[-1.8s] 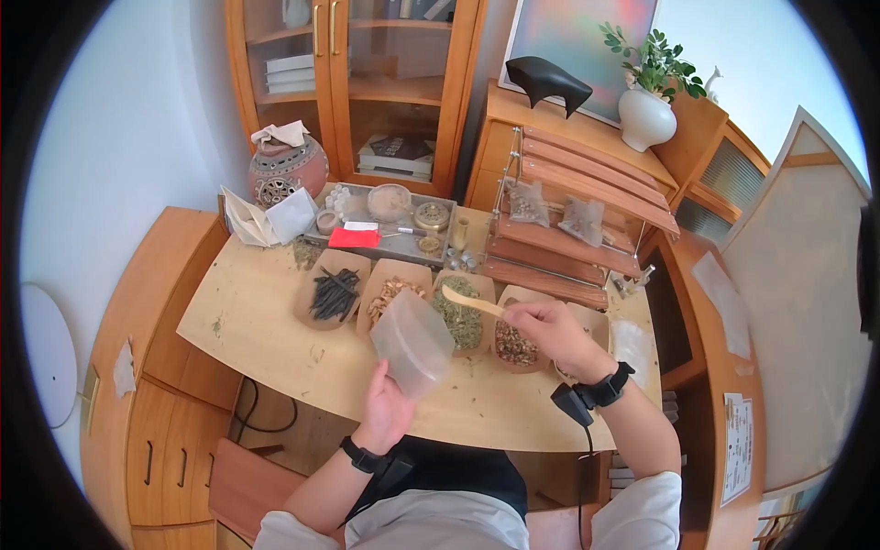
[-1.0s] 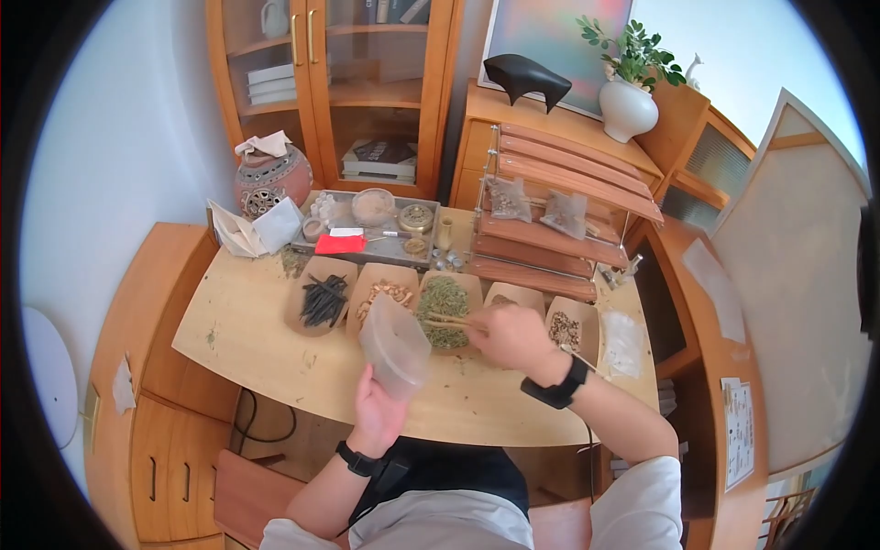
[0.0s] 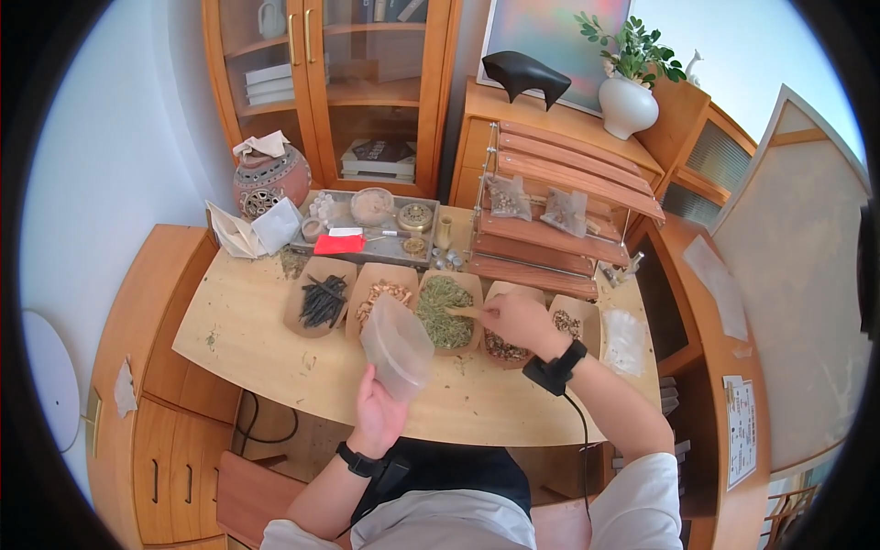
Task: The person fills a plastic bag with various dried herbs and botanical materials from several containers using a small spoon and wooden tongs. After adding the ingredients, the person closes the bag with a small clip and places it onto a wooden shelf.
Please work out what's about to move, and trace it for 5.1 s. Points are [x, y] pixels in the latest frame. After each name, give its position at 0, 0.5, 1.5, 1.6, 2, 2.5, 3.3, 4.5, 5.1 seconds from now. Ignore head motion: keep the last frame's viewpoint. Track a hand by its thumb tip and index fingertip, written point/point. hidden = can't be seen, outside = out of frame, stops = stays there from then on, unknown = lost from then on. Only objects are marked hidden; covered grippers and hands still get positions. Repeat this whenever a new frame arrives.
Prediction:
wooden tongs: [473, 312] [469, 309] [489, 298] [486, 301] [475, 311] [485, 327] [474, 310] [468, 319] [464, 302]
right hand: [482, 316]/[487, 316] [483, 316]/[484, 316] [507, 299]/[511, 303] [501, 300]/[506, 306] [487, 311]/[492, 314] [502, 333]/[508, 335] [486, 321]/[493, 320] [499, 336]/[499, 325] [474, 303]/[478, 306]

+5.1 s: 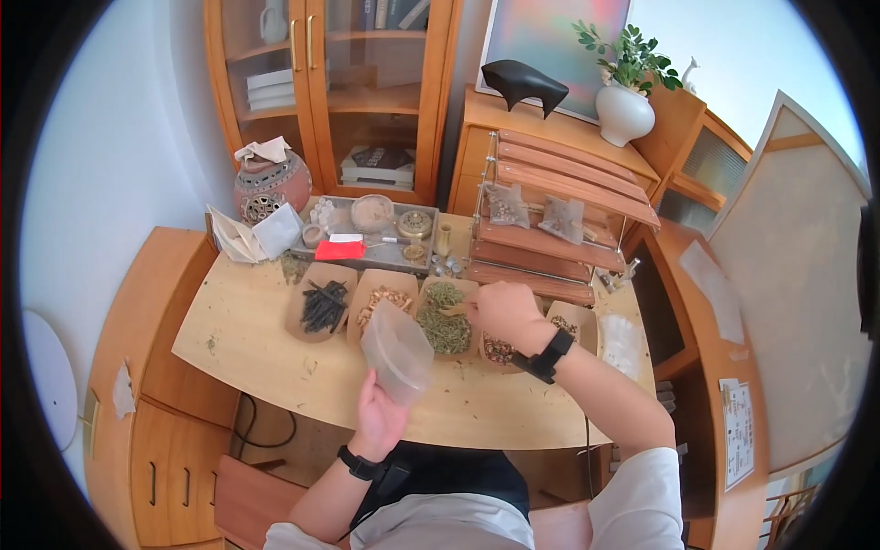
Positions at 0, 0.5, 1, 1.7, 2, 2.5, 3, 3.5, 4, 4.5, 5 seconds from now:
wooden tongs: [463, 308] [474, 302] [480, 305] [498, 324] [487, 324] [480, 311] [480, 300] [475, 311] [481, 308] [462, 345] [516, 396]
right hand: [473, 309]/[477, 312] [488, 299]/[488, 298] [491, 300]/[498, 311] [515, 326]/[517, 323] [500, 333]/[506, 333] [492, 319]/[495, 314] [496, 296]/[499, 299] [483, 317]/[489, 317] [502, 316]/[500, 318] [496, 356]/[492, 347] [536, 416]/[531, 408]

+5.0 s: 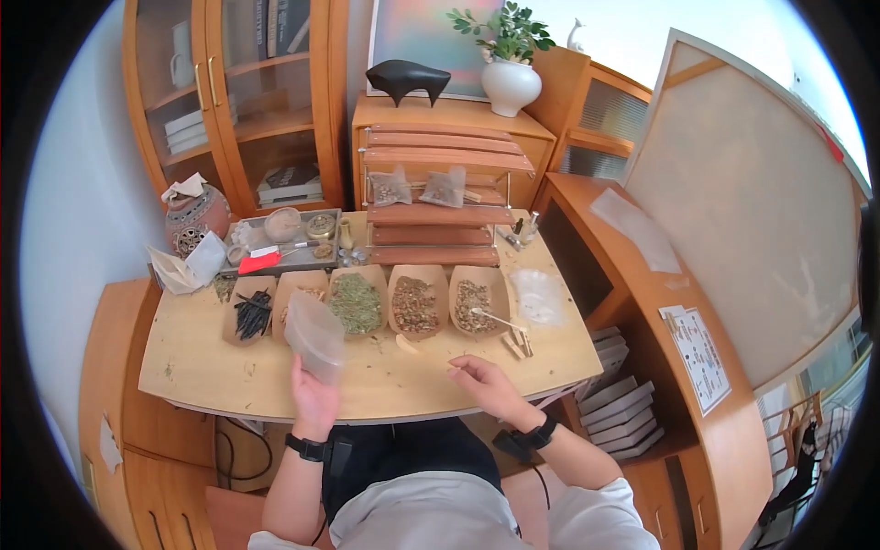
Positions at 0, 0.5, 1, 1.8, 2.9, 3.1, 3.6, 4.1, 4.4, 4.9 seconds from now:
translucent plastic zip bag: [315, 335] [295, 347] [293, 352] [349, 358] [373, 363] [343, 349] [343, 332] [344, 344] [332, 347] [325, 333]
wooden tongs: [428, 356] [436, 361] [438, 368] [460, 349] [416, 328] [460, 313] [430, 306] stops
small white spoon: [496, 319] [496, 319] [496, 319] [496, 319] [496, 319] [496, 319] [496, 319] [496, 319] [496, 319] [484, 286]
left hand: [296, 354]/[311, 335] [291, 360]/[307, 349] [287, 363]/[304, 349] [323, 372]/[328, 351] [349, 370]/[353, 354] [326, 361]/[340, 349] [330, 344]/[340, 333] [325, 359]/[339, 347] [311, 365]/[323, 345] [311, 355]/[313, 337]
right hand: [451, 372]/[446, 366] [457, 378]/[453, 372] [460, 381]/[454, 375] [461, 368]/[456, 365] [417, 363]/[413, 340] [463, 341]/[464, 316] [442, 327]/[438, 296] [476, 328]/[484, 299] [516, 328]/[528, 314] [514, 297]/[510, 293]

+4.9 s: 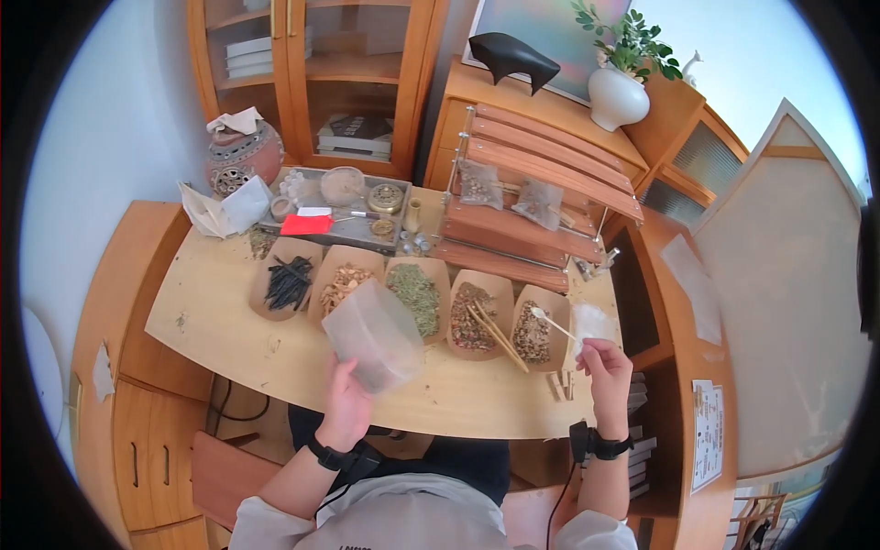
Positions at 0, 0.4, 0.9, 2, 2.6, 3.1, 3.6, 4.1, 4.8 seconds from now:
small white spoon: [555, 326] [459, 286] [443, 297] [423, 302] [440, 283] [441, 297] [441, 288] [436, 282] [441, 302]
left hand: [353, 361]/[357, 335] [343, 349]/[350, 329] [341, 351]/[341, 326] stops
right hand: [583, 349]/[580, 342] [485, 290]/[487, 290] [463, 291]/[461, 298] [459, 295]/[455, 300] [465, 277]/[462, 274] [462, 294]/[462, 304] [469, 286]/[466, 296] [472, 282]/[471, 281] [463, 297]/[461, 307]

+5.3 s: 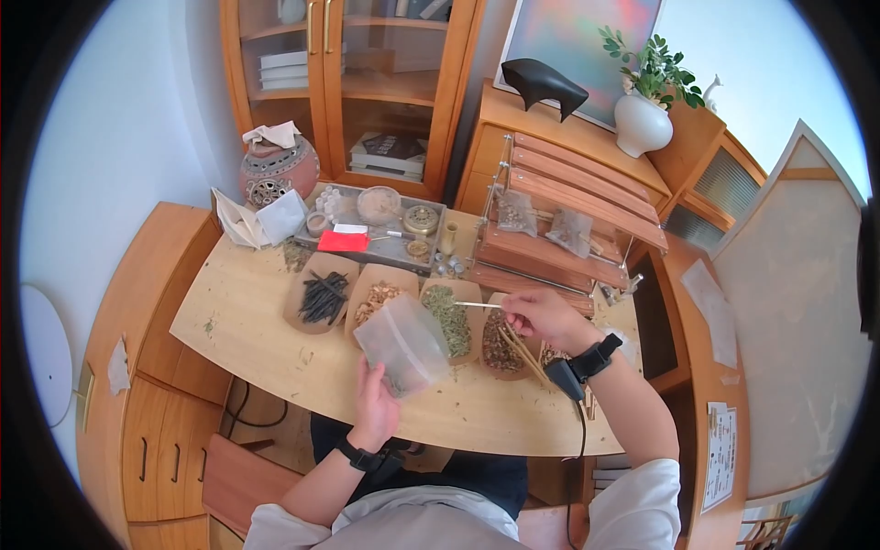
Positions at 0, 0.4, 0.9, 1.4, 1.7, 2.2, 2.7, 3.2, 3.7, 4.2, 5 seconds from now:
small white spoon: [476, 304] [466, 300] [472, 307] [471, 313] [467, 311] [456, 316] [479, 317] [470, 313] [467, 309] [473, 323] [458, 318]

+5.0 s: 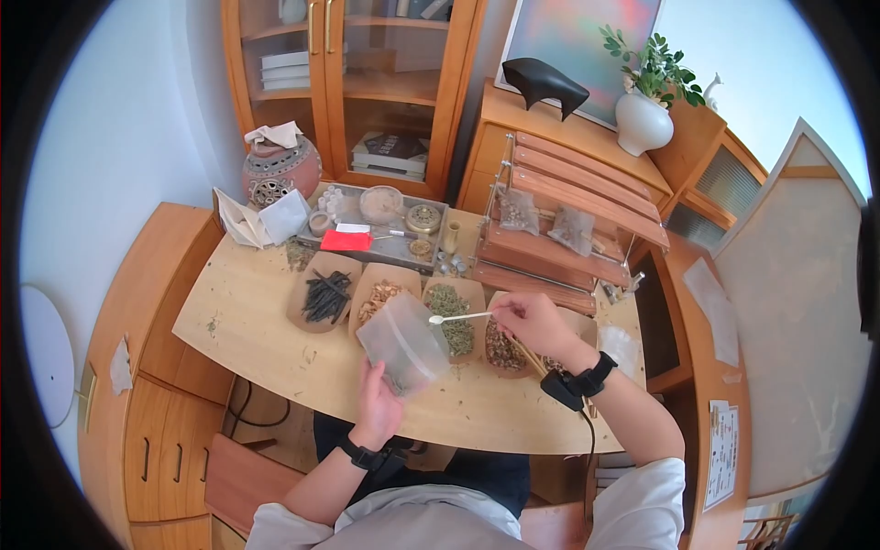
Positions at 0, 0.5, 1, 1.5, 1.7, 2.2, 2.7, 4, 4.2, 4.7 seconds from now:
translucent plastic zip bag: [403, 344] [403, 343] [402, 344] [403, 343] [403, 343] [401, 343] [402, 343] [374, 362] [372, 361] [378, 354]
small white spoon: [461, 316] [479, 324] [475, 314] [468, 300] [481, 294] [469, 316] [474, 306] [441, 322] [438, 323] [439, 312]
left hand: [379, 362]/[386, 341] [380, 362]/[386, 339] [380, 362]/[385, 340] [379, 363]/[385, 340] [379, 361]/[384, 340] [378, 362]/[385, 341] [379, 363]/[385, 341] [345, 382]/[363, 361] [343, 383]/[361, 359] [350, 378]/[365, 352]
right hand: [499, 310]/[496, 314] [501, 320]/[499, 327] [504, 315]/[499, 323] [504, 301]/[503, 298] [507, 294]/[506, 291] [490, 314]/[487, 322] [503, 308]/[497, 316] [462, 311]/[460, 312] [459, 309]/[456, 308] [462, 303]/[459, 303]

